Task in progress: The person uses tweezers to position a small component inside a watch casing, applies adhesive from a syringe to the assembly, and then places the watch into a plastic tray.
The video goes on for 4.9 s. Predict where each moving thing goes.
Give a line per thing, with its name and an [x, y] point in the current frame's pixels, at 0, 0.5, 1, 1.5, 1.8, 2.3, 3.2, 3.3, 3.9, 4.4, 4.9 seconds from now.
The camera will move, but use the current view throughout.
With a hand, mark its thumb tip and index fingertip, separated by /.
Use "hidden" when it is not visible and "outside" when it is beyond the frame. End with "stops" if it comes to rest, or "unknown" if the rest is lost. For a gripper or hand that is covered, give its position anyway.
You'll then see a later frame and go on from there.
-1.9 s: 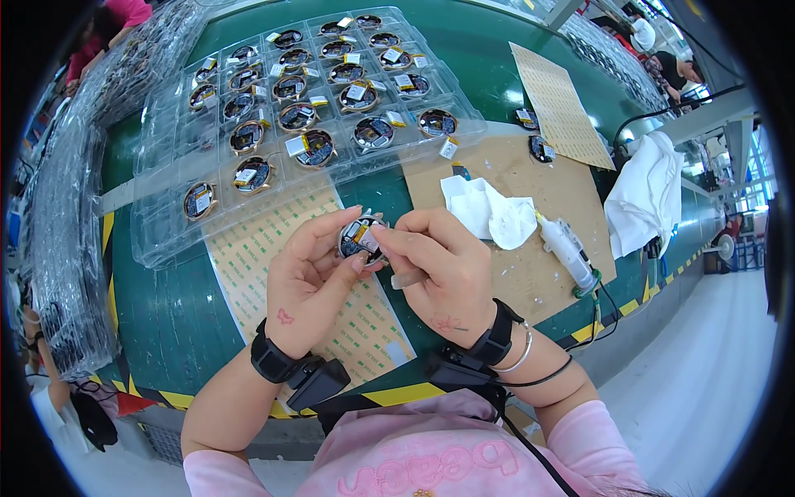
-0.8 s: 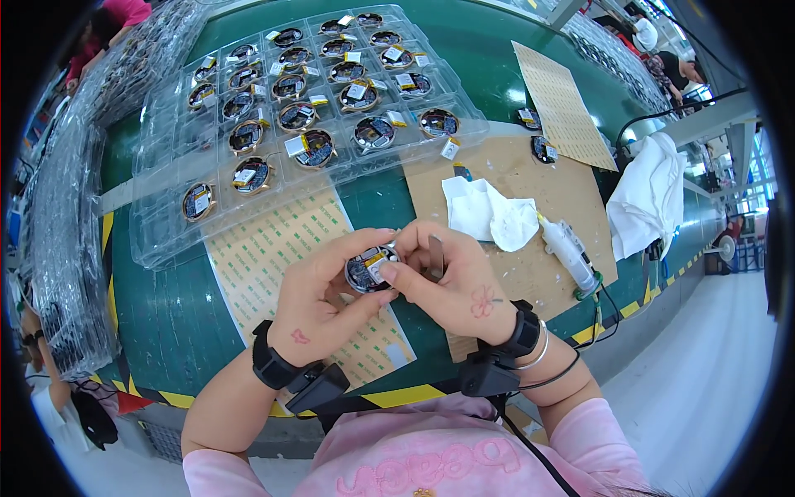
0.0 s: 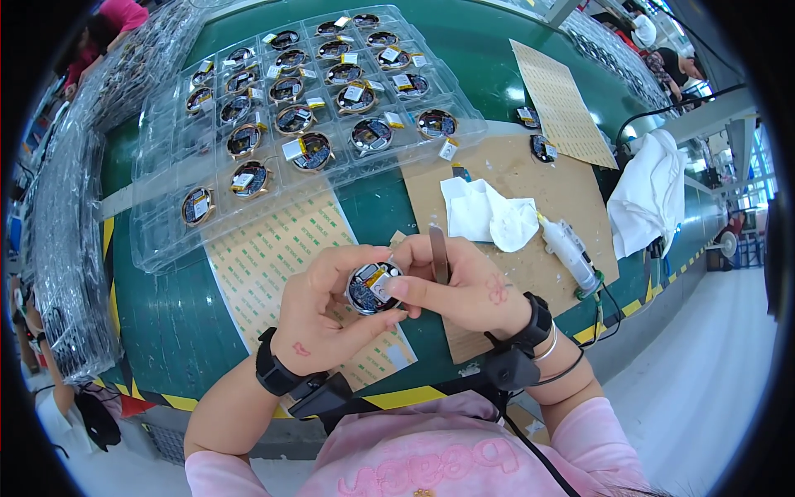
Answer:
silver round watch casing: [374, 288] [368, 285] [371, 290] [371, 294] [377, 304] [366, 290] [344, 272] [346, 273] [350, 278] stops
metal tweezers: [439, 253] [448, 250] [441, 261] [427, 271] [423, 282] [445, 255] [451, 293] [447, 304] [435, 318] [426, 322] [513, 277]
left hand: [391, 316]/[382, 250] [390, 320]/[374, 248] [390, 317]/[376, 252] [384, 313]/[386, 259] [389, 323]/[402, 273] [389, 311]/[384, 254] [348, 270]/[345, 234] [350, 271]/[347, 237] [355, 277]/[352, 246] [356, 278]/[354, 249] [355, 273]/[364, 253]
right hand: [389, 290]/[389, 279] [399, 282]/[383, 269] [391, 297]/[384, 276] [385, 299]/[392, 280] [385, 311]/[391, 292] [392, 285]/[388, 271] [423, 303]/[448, 284] [417, 305]/[439, 289] [408, 317]/[416, 304] [407, 316]/[408, 315] [482, 273]/[478, 257]

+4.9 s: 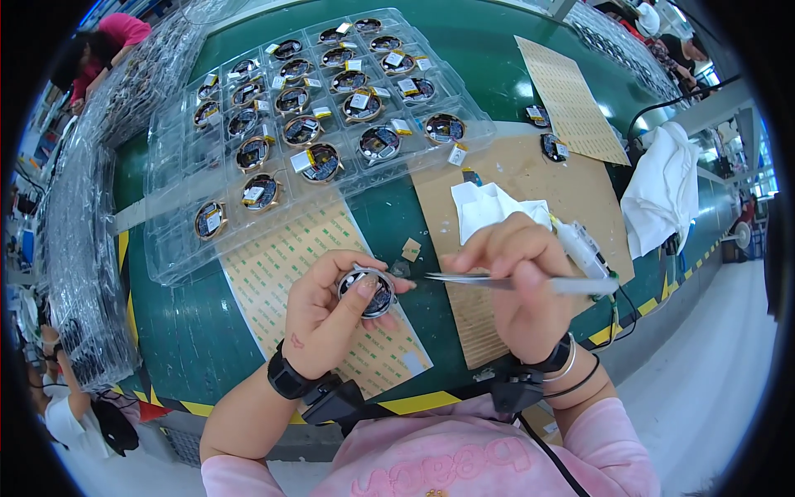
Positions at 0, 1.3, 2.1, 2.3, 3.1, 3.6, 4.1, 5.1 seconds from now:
silver round watch casing: [365, 292] [412, 301] [224, 156] [207, 178] stops
gold round watch casing: [206, 113] [206, 113] [206, 113] [206, 113] [213, 116] [280, 180] [354, 267] [371, 269]
metal tweezers: [522, 285] [448, 272] [237, 110] [230, 124] [217, 97] [338, 118] [515, 243] [506, 250]
left hand: [367, 283]/[375, 263] [411, 326]/[421, 263] [415, 289]/[411, 271] [416, 286]/[414, 269] [417, 282]/[418, 262] [310, 214]/[337, 186] [364, 248]/[364, 221] [371, 282]/[376, 237]
right hand: [491, 282]/[487, 266] [419, 302]/[415, 285] [232, 150]/[231, 137] [226, 148]/[224, 142] [219, 107]/[228, 101] [292, 148]/[318, 138] [482, 214]/[463, 256] [486, 251]/[460, 249]

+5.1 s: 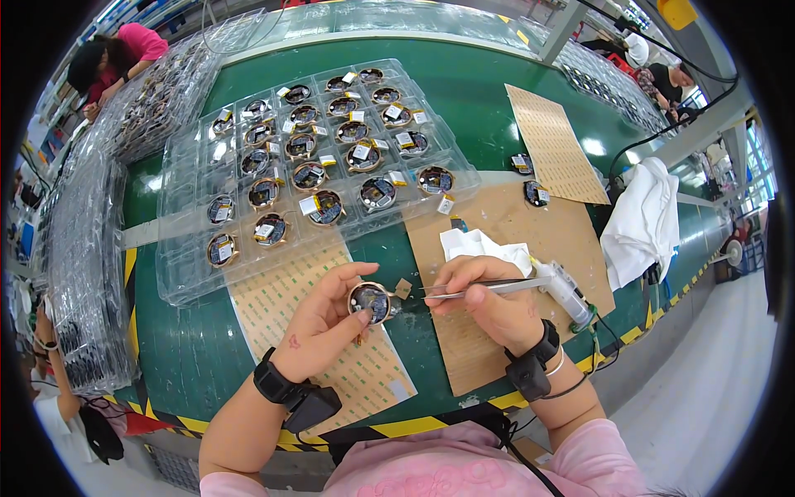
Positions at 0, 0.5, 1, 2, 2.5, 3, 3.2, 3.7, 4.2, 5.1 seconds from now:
gold round watch casing: [369, 303] [384, 314] [386, 316] [385, 320] [384, 328] [390, 336] [392, 338] [384, 328] [384, 332] [384, 334]
metal tweezers: [487, 288] [456, 332] [451, 335] [460, 307] [463, 308] [462, 302] [463, 303] [460, 327] [461, 339] [463, 331]
left hand: [368, 316]/[374, 276] [374, 319]/[381, 284] [372, 319]/[389, 285] [397, 340]/[387, 291] [397, 350]/[392, 303] [399, 362]/[402, 315] [401, 366]/[406, 318] [397, 356]/[399, 308] stops
right hand: [469, 289]/[447, 287] [414, 331]/[420, 315] [409, 326]/[415, 313] [415, 317]/[415, 309] [415, 319]/[419, 313] [419, 323]/[425, 321] [421, 323]/[428, 323] [421, 353]/[430, 347] [413, 341]/[417, 324] [414, 336]/[418, 326]

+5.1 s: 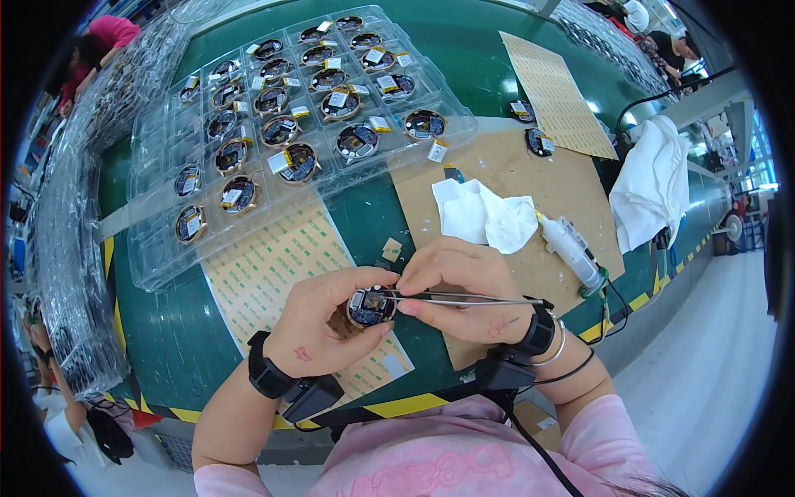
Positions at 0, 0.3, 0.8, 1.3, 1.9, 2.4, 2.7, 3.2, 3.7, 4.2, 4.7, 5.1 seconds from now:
gold round watch casing: [371, 306] [373, 310] [380, 315] [374, 312] [381, 321] [375, 313] [375, 312] [380, 323] [384, 330] [385, 333] [387, 329] [372, 313]
metal tweezers: [462, 299] [459, 288] [461, 270] [462, 294] [461, 274] [463, 298] [464, 303] [461, 277] [460, 279] [459, 280] [462, 276] [465, 288]
left hand: [385, 327]/[389, 278] [386, 332]/[392, 281] [390, 339]/[403, 276] [385, 334]/[398, 268] [390, 345]/[407, 277] [383, 336]/[397, 265] [382, 335]/[397, 266] [386, 346]/[406, 278] [388, 355]/[413, 289] [390, 359]/[416, 292] [388, 352]/[415, 288] [376, 341]/[396, 271]
right hand: [405, 306]/[410, 295] [403, 307]/[406, 295] [408, 302]/[415, 297] [401, 310]/[406, 298] [408, 308]/[414, 303] [408, 314]/[413, 300] [407, 314]/[411, 300] [408, 312]/[414, 305] [415, 324]/[419, 315] [422, 327]/[426, 318] [428, 322]/[436, 314] [420, 320]/[425, 301]

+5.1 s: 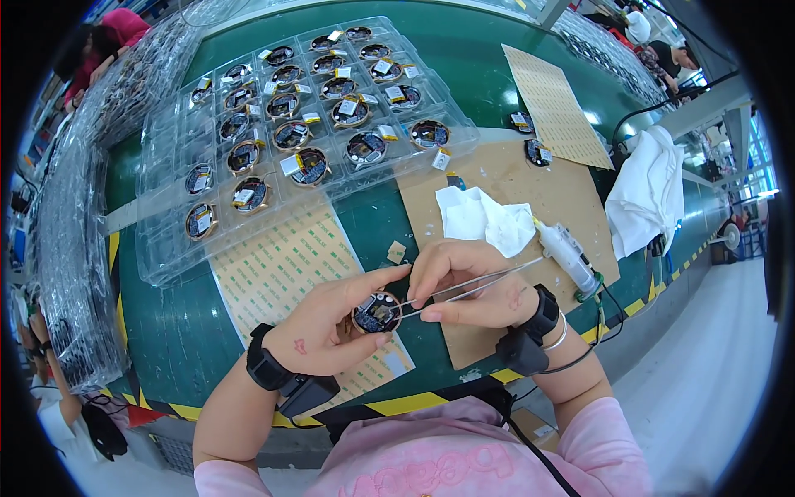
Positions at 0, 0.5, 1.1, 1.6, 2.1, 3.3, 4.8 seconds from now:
gold round watch casing: [376, 312] [377, 316] [362, 301] [361, 310] [354, 298] [362, 291] [367, 301]
metal tweezers: [466, 288] [459, 298] [477, 244] [451, 271] [474, 290] [456, 386] [451, 355]
small tan adhesive square: hidden hidden hidden hidden hidden [384, 363] [372, 303]
small clear protective film: hidden hidden [403, 274] [389, 271] [387, 272] hidden hidden
left hand: [379, 339]/[400, 272] [388, 341]/[405, 275] [378, 323]/[388, 263] [367, 325]/[382, 278] [367, 315]/[375, 268] [379, 310]/[382, 266] [380, 331]/[385, 277]
right hand: [423, 318]/[428, 300] [412, 323]/[415, 310] [429, 276]/[436, 272] [405, 277]/[412, 270] [422, 309]/[427, 298] [421, 378]/[413, 373] [413, 339]/[411, 335]

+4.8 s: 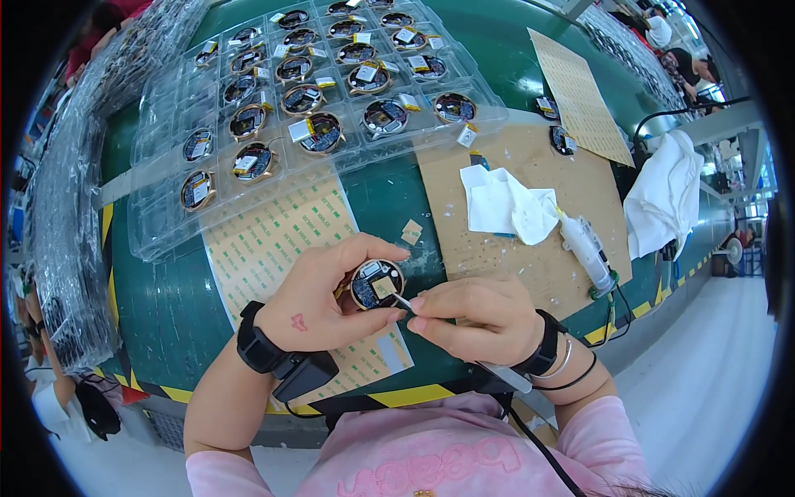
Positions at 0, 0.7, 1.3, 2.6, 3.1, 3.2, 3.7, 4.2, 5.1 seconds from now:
metal tweezers: [466, 349] [462, 349] [461, 350] [476, 296] [480, 294] [475, 307] [477, 299] [489, 278] [484, 271]
small tan adhesive square: [384, 287] [382, 285] [381, 279] [386, 283] [386, 284] [387, 284] [391, 280] [396, 275] [429, 227]
left hand: [389, 318]/[399, 259] [388, 320]/[397, 262] [378, 303]/[392, 254] [392, 318]/[401, 264] stops
right hand: [425, 329]/[425, 325] [423, 327]/[420, 322] [427, 324]/[414, 316] [417, 293]/[426, 281] [421, 293]/[428, 281] [418, 300]/[427, 293] [417, 295]/[426, 288] [432, 291]/[441, 281] [450, 250]/[454, 241]

